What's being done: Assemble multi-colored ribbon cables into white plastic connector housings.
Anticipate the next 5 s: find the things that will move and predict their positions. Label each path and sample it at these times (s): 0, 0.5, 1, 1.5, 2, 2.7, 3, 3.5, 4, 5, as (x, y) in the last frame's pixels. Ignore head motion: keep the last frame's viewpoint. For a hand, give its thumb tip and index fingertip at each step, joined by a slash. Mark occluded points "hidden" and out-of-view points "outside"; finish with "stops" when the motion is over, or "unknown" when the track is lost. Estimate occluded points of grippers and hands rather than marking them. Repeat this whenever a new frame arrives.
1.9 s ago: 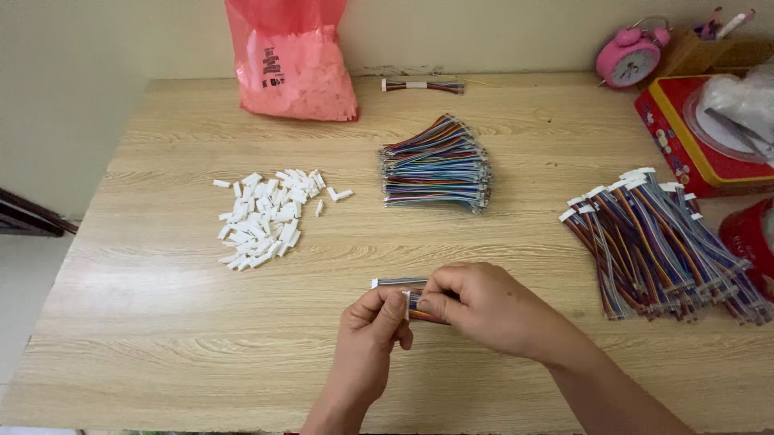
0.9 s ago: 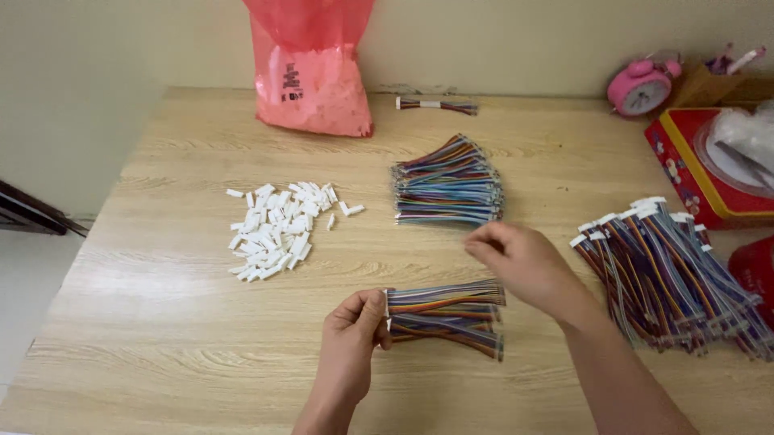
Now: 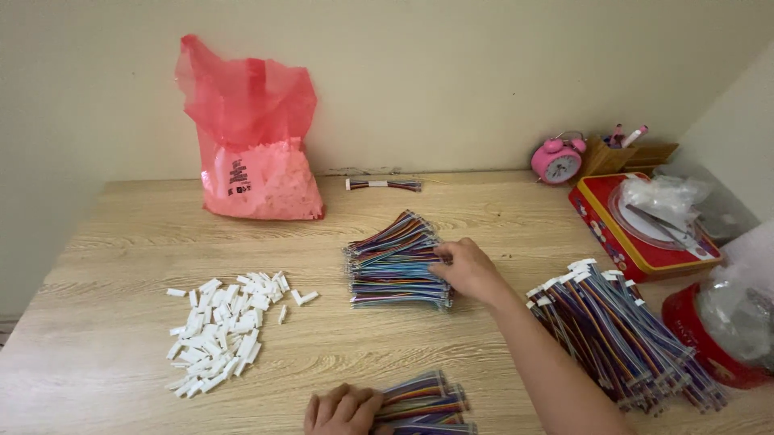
multi-colored ribbon cable: (402, 256) (399, 257) (419, 272) (338, 423) (337, 413) (356, 405) (350, 403) (387, 401) (395, 414) (417, 411)
left hand: (391, 434)/(378, 391) (391, 428)/(382, 394) (399, 429)/(388, 396) (391, 431)/(395, 418) (384, 425)/(402, 427) (377, 416)/(394, 432) (382, 418)/(397, 429) (304, 398)/(318, 395) (359, 404)/(368, 411) (382, 424)/(393, 411)
right hand: (431, 269)/(438, 250) (431, 263)/(437, 249) (460, 290)/(481, 261) (417, 400)/(417, 413) (412, 418)/(399, 416) (423, 417)/(410, 416) (420, 410)/(415, 410) (461, 397)/(452, 400) outside/(410, 420) outside/(394, 431)

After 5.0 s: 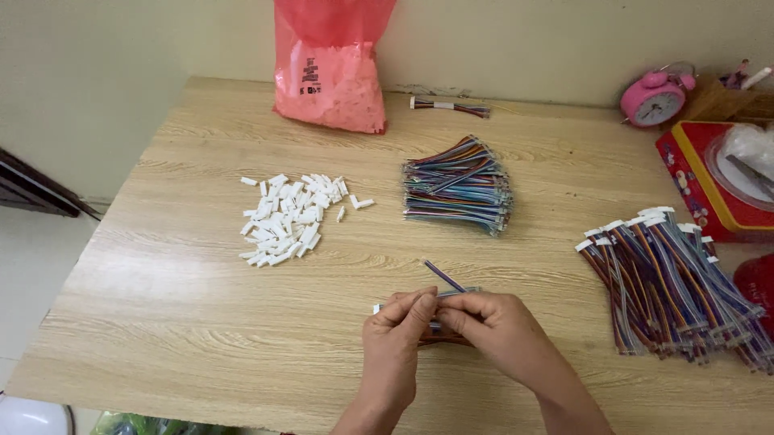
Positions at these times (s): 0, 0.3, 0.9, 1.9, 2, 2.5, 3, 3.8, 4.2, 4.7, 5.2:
multi-colored ribbon cable: (460, 297) (463, 299) (457, 292) (467, 260) (468, 263) (466, 293) (464, 296) (474, 296) (484, 300) (491, 300) (499, 298)
white plastic connector housing: (365, 203) (365, 203) (365, 203) (390, 214) (402, 232) (412, 306) (420, 306) (403, 306) (408, 310) stops
left hand: (428, 300)/(438, 293) (427, 301)/(441, 296) (421, 292)/(442, 298) (389, 219)/(384, 214) (397, 237)/(394, 230) (403, 304)/(411, 297) (422, 321)/(427, 290) (401, 312)/(401, 280) (399, 309)/(411, 288) stops
right hand: (445, 315)/(436, 312) (451, 316)/(444, 317) (442, 310)/(437, 318) (443, 267)/(443, 276) (444, 272)/(442, 280) (440, 307)/(438, 318) (442, 308)/(437, 317) (443, 311)/(439, 318) (436, 325)/(442, 332) (439, 328)/(443, 328) (440, 332)/(453, 336)

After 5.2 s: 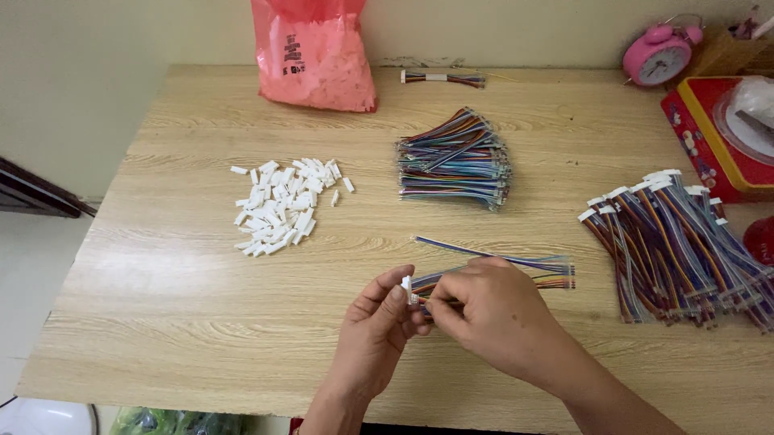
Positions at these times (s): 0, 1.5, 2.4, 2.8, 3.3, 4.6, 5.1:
right hand: (435, 308)/(448, 311) (437, 306)/(442, 305) (436, 308)/(442, 308) (435, 306)/(438, 302) (438, 308)/(446, 304) (432, 302)/(432, 301) (435, 305)/(441, 298)

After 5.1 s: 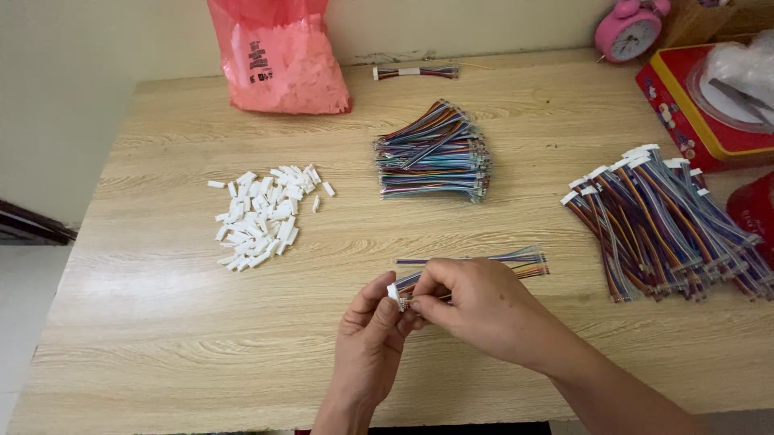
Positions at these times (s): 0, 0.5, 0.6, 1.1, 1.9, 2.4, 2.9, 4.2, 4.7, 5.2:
multi-colored ribbon cable: (474, 271) (469, 273) (469, 274) (481, 277) (481, 281) (476, 286) (484, 286) (493, 298) (467, 299) (409, 287)
white plastic connector housing: (393, 294) (395, 293) (397, 294) (400, 295) (402, 302) (400, 302) (408, 305) (389, 317) (371, 325) (326, 305)
left hand: (388, 301)/(393, 277) (394, 303)/(396, 278) (398, 303)/(398, 278) (400, 302)/(403, 281) (403, 306)/(410, 291) (393, 301)/(403, 292) (405, 300)/(414, 289) (400, 296)/(411, 288) (387, 312)/(398, 303) (346, 298)/(353, 286)
right hand: (418, 304)/(423, 297) (418, 303)/(416, 297) (417, 305)/(415, 300) (418, 312)/(425, 305) (420, 312)/(427, 307) (417, 308)/(425, 305) (421, 317)/(437, 316) (425, 308)/(435, 311) (399, 327)/(407, 322) (416, 283)/(412, 269)

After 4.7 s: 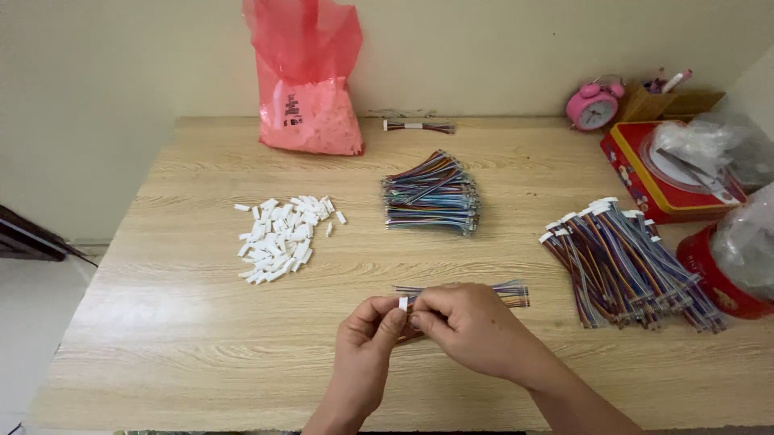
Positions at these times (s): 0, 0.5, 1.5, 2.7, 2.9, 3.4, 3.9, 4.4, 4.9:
multi-colored ribbon cable: (469, 301) (420, 290) (429, 271) (391, 288) (395, 283) (394, 284) (427, 294) (443, 297) (450, 304)
white plastic connector housing: (403, 304) (362, 291) (379, 309) (379, 309) (379, 309) (379, 309) (379, 309) hidden hidden
left hand: (399, 313)/(408, 306) (361, 301)/(367, 292) (369, 290)/(375, 281) (431, 298)/(440, 299) (431, 297)/(439, 298) (425, 291)/(433, 291) (375, 276)/(385, 279) (415, 292)/(424, 297) (413, 294)/(424, 299)
right hand: (414, 320)/(420, 318) (430, 282)/(425, 273) (463, 281)/(459, 291) (451, 297)/(444, 299) (449, 296)/(441, 299) (446, 297)/(444, 304) (481, 297)/(477, 312) (427, 303)/(426, 307) (438, 311)/(441, 320)

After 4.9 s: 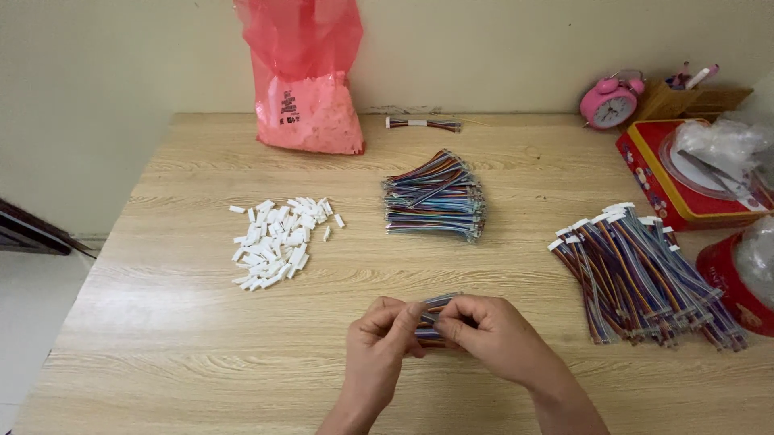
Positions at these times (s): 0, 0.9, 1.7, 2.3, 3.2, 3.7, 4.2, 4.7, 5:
multi-colored ribbon cable: (453, 319) (456, 321) (455, 322) (465, 313) (452, 342) stops
left hand: (414, 308)/(426, 313) (413, 310)/(426, 318) (420, 313)/(424, 320) (402, 339)/(408, 344) (392, 321)/(408, 327) stops
right hand: (440, 325)/(444, 334) (434, 318)/(437, 325) (429, 321)/(430, 325) (443, 312)/(442, 321) (421, 341)/(441, 354) (424, 343)/(438, 351) (423, 339)/(434, 348) stops

